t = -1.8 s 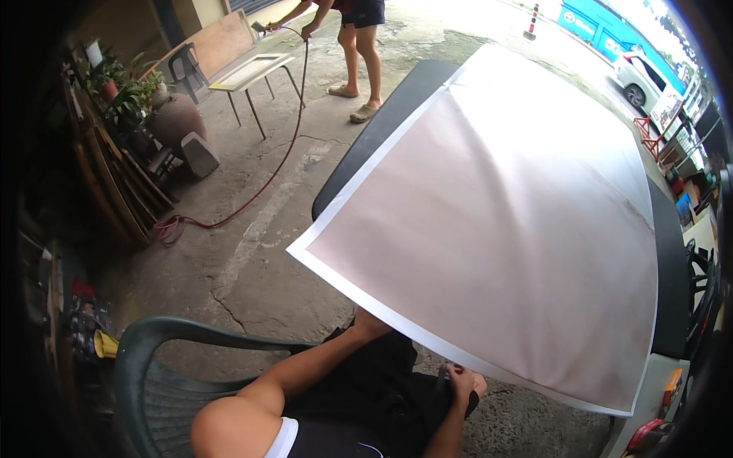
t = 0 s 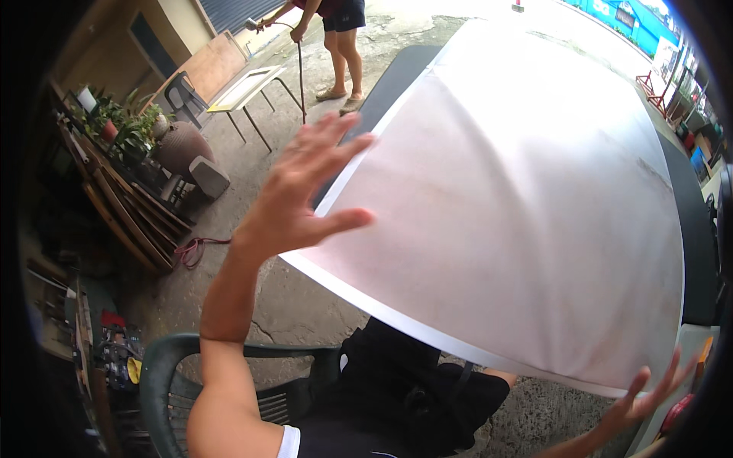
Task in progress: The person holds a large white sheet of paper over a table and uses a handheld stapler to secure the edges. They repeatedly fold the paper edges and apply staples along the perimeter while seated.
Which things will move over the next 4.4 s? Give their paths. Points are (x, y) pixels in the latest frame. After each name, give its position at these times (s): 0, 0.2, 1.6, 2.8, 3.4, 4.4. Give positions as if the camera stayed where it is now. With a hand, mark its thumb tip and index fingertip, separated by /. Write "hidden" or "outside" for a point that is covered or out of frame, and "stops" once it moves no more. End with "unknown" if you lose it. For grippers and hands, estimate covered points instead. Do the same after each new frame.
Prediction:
large white-bordered printed sheet: (521, 200) (521, 200) (537, 218) (558, 199) (537, 191) (548, 213)
left hand: (345, 204)/(343, 138) (226, 206)/(228, 198) (304, 268)/(312, 246) (323, 264)/(331, 280) (322, 267)/(329, 281) (505, 325)/(510, 313)
right hand: (648, 370)/(678, 353) (583, 401)/(600, 408) (608, 387)/(603, 382) (545, 349)/(529, 339) (550, 341)/(534, 340) (572, 335)/(557, 334)

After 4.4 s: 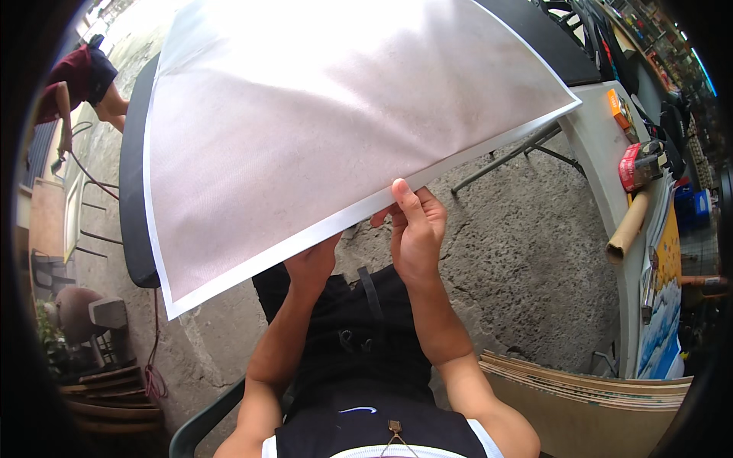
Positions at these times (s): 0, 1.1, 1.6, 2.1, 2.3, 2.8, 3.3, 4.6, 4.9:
large white-bordered printed sheet: (326, 97) (322, 108) (331, 107) (332, 111) (336, 114) (336, 117) (336, 118) (348, 103) (362, 67)
left hand: (337, 224)/(327, 211) (388, 240)/(369, 208) (407, 178)/(406, 179) (410, 174)/(413, 176) (408, 176)/(413, 179) (405, 184)/(403, 180) (403, 189)/(399, 179) (418, 194)/(416, 167) (368, 175)/(368, 170)
right hand: (402, 183)/(387, 193) (397, 188)/(389, 200) (423, 81)/(437, 69) (425, 65)/(425, 59) (424, 68)/(424, 59) (423, 77)/(413, 62) (417, 69)/(421, 64) (444, 173)/(436, 151) (484, 182)/(477, 173)

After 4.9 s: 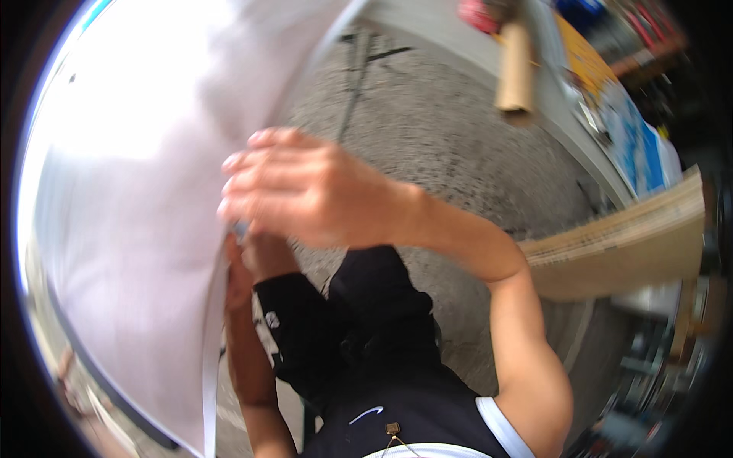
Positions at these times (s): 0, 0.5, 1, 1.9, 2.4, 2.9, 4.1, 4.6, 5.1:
large white-bordered printed sheet: (143, 160) (136, 204) (131, 237) (142, 249) (152, 250) (152, 259) (163, 269) (158, 270) (130, 223)
metal staple gun: (590, 114) (588, 115) (650, 220) (406, 307) (324, 246) (330, 240) (327, 232) (326, 230) (398, 261)
left hand: (222, 238)/(222, 231) (231, 235)/(211, 217) (251, 231)/(223, 217) (245, 233)/(221, 220) (261, 246)/(240, 226) (270, 245)/(251, 225) (264, 240)/(252, 226) (261, 237)/(253, 225) (308, 269)/(299, 258)
right hand: (264, 201)/(245, 205) (580, 102)/(591, 98) (650, 213)/(646, 196) (416, 337)/(404, 309) (286, 287)/(293, 252) (285, 292)/(293, 254) (279, 294)/(287, 254) (275, 276)/(285, 253) (383, 269)/(399, 270)

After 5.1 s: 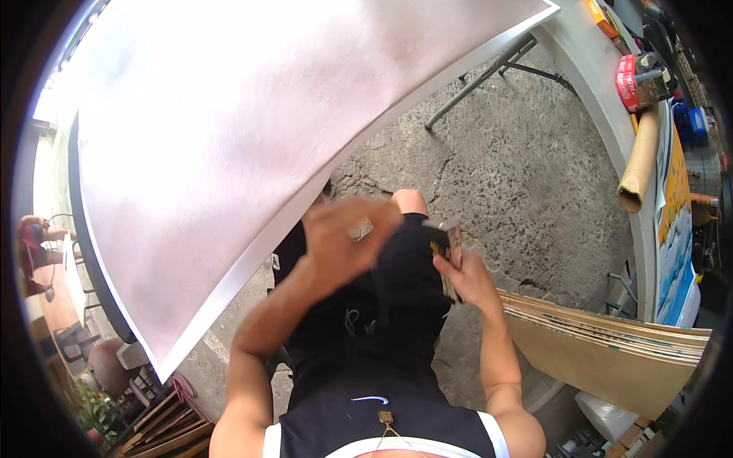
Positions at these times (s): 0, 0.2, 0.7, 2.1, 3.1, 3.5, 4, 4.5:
large white-bordered printed sheet: (229, 97) (229, 97) (229, 97) (229, 97) (243, 110) (252, 119) (254, 136) (265, 142)
metal staple gun: (447, 258) (428, 278) (432, 276) (438, 256) (456, 211) (461, 203) (440, 203) (422, 205)
left hand: (391, 225)/(390, 209) (405, 255)/(417, 241) (359, 120)/(345, 120) (416, 269)/(412, 247) (369, 142)/(368, 134) (373, 144)/(375, 134) (372, 159)/(368, 145) (377, 166)/(374, 148)
right hand: (437, 259)/(448, 266) (426, 289)/(439, 287) (420, 279)/(436, 280) (438, 293)/(430, 268) (413, 250)/(421, 201) (412, 243)/(432, 192) (382, 242)/(411, 187) (366, 248)/(393, 189)

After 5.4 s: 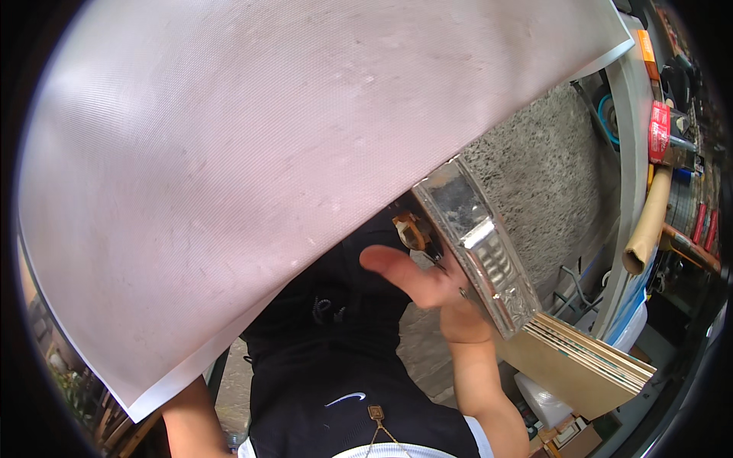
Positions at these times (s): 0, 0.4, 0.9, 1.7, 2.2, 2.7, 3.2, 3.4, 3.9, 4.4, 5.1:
large white-bordered printed sheet: (229, 132) (221, 91) (199, 9) outside outside outside (221, 12) (204, 17) (204, 17) (257, 1) (229, 15)
metal staple gun: (472, 244) (472, 256) (402, 282) (401, 272) (403, 272) (553, 220) outside outside outside outside outside
left hand: (383, 169)/(382, 137) (383, 170)/(381, 130) (401, 120)/(391, 111) (452, 81)/(436, 87) (460, 107)/(443, 111) (417, 108)/(423, 126) (302, 155)/(339, 147) (382, 271)/(402, 261) outside unknown
right hand: (363, 265)/(404, 198) (409, 258)/(423, 242) (402, 297)/(411, 292) (391, 284)/(403, 273) (390, 288)/(406, 280) (511, 263)/(550, 235) unknown

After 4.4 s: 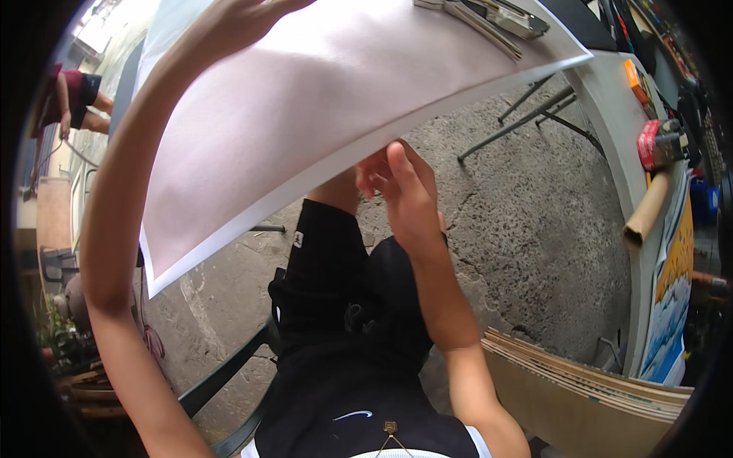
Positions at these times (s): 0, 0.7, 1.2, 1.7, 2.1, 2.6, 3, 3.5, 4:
large white-bordered printed sheet: (315, 69) (293, 78) (286, 92) (280, 115) (271, 111) (266, 96) (275, 91) (269, 95) (267, 106)
left hand: (256, 4)/(257, 1) outside outside outside outside (366, 191)/(351, 177) (345, 156)/(339, 149) (360, 156)/(350, 145) (379, 135)/(365, 123)
right hand: (365, 147)/(342, 164) (364, 121)/(348, 146) (370, 130)/(361, 153) (374, 132)/(363, 158) (375, 130)/(360, 150) (363, 134)/(349, 145) (376, 131)/(359, 141) (398, 127)/(383, 139) (400, 124)/(383, 136)

